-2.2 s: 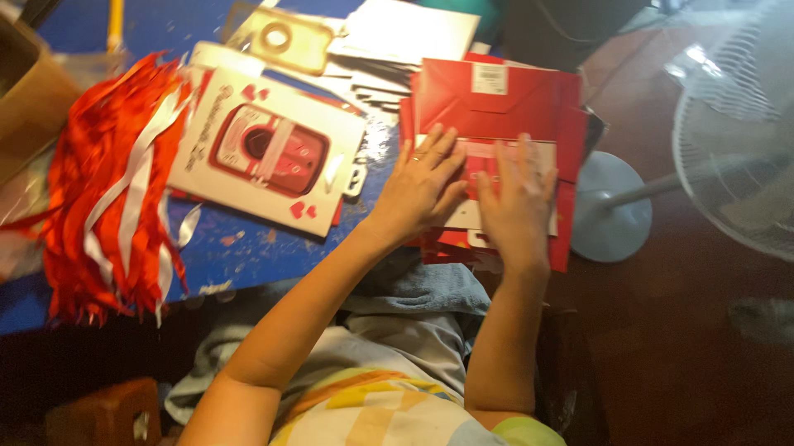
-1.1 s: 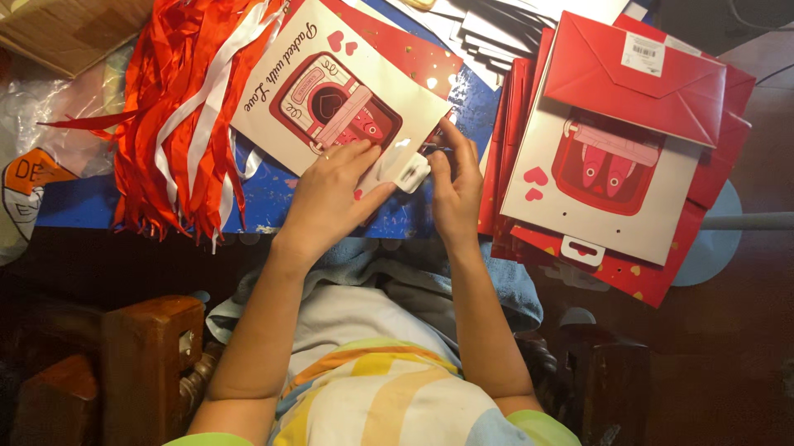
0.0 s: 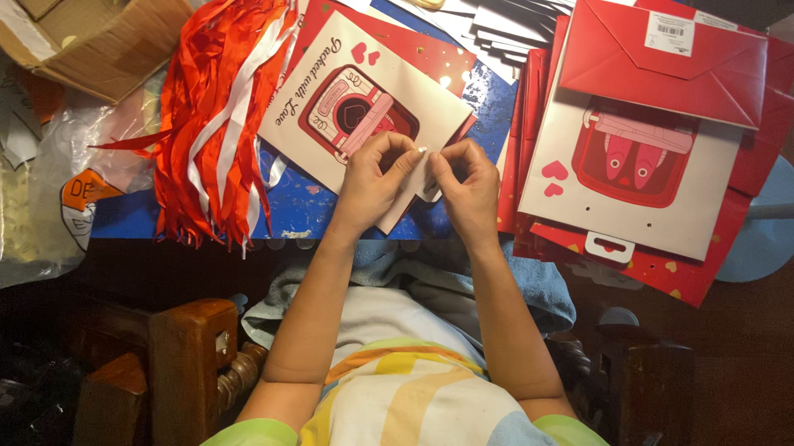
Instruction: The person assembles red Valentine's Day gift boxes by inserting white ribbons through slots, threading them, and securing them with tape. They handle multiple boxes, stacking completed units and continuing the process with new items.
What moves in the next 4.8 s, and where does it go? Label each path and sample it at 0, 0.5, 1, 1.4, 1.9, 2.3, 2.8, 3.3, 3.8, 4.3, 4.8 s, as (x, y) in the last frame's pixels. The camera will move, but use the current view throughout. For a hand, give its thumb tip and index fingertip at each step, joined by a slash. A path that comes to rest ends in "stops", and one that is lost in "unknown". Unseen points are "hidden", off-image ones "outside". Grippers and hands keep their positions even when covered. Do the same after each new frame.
white satin ribbon: (418, 155) (416, 155) (414, 152) (413, 155) (409, 147) (410, 143) (403, 163) (392, 156) (389, 154) (392, 155) (394, 159)
left hand: (418, 153)/(414, 156) (420, 155)/(412, 147) (427, 153)/(422, 148) (432, 158)/(421, 126) (429, 157)/(428, 150) (414, 146)/(412, 146) (421, 160)/(415, 143) (424, 153)/(422, 148) (402, 142)/(408, 146) (389, 127)/(397, 128) (393, 130)/(400, 129)
right hand: (433, 154)/(439, 163) (436, 157)/(441, 163) (436, 157)/(441, 165) (434, 157)/(441, 162) (433, 157)/(442, 164) (433, 159)/(442, 164) (432, 160)/(443, 164) (435, 156)/(442, 161) (449, 150)/(447, 138) (443, 163)/(438, 144) (439, 163)/(441, 150)

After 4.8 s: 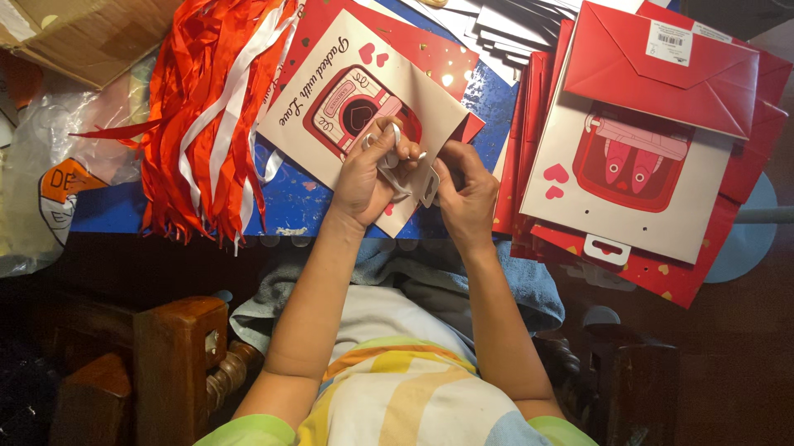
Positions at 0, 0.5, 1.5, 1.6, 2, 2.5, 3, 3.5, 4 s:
white satin ribbon: (391, 157) (391, 161) (391, 166) (391, 165) (392, 165) (379, 161) (332, 156) (344, 139) (343, 146)
left hand: (390, 128)/(397, 127) (398, 133)/(404, 132) (382, 118)/(403, 128) (382, 118)/(403, 126) (386, 117)/(406, 124) (353, 109)/(376, 114) (428, 215)/(413, 186) (408, 191)/(405, 182) (406, 184)/(411, 169)
right hand: (436, 162)/(438, 150) (437, 155)/(437, 150) (444, 153)/(445, 151) (443, 153)/(445, 150) (446, 154)/(448, 149) (445, 151)/(440, 142) (454, 146)/(447, 137) (417, 197)/(426, 183) (428, 184)/(427, 178)

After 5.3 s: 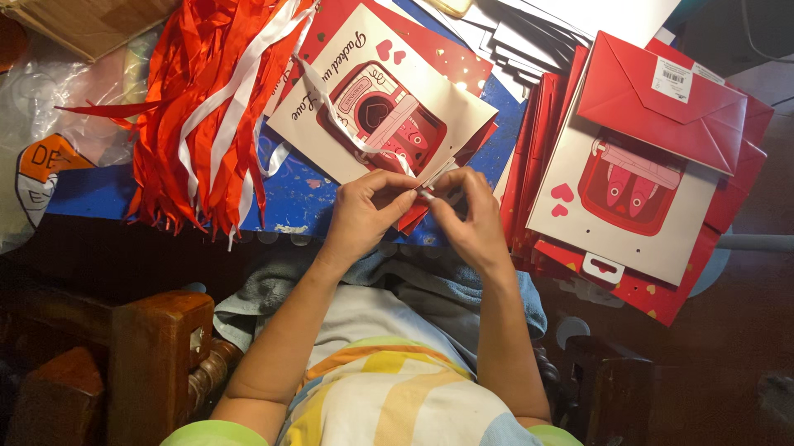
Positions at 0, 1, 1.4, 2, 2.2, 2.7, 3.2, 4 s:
white satin ribbon: (357, 140) (363, 131) (373, 147) (385, 156) (386, 158) (407, 165) stops
left hand: (412, 195)/(415, 182) (414, 197)/(417, 184) (414, 198)/(418, 184) (414, 197)/(418, 183) (414, 197)/(418, 184) (413, 197)/(417, 184) (418, 195)/(418, 183) (411, 194)/(407, 155)
right hand: (435, 204)/(444, 193) (423, 200)/(434, 196) (440, 196)/(447, 195) (443, 195)/(449, 195) (426, 202)/(437, 194) (431, 204)/(439, 195) (425, 198)/(431, 188) (435, 184)/(427, 174)

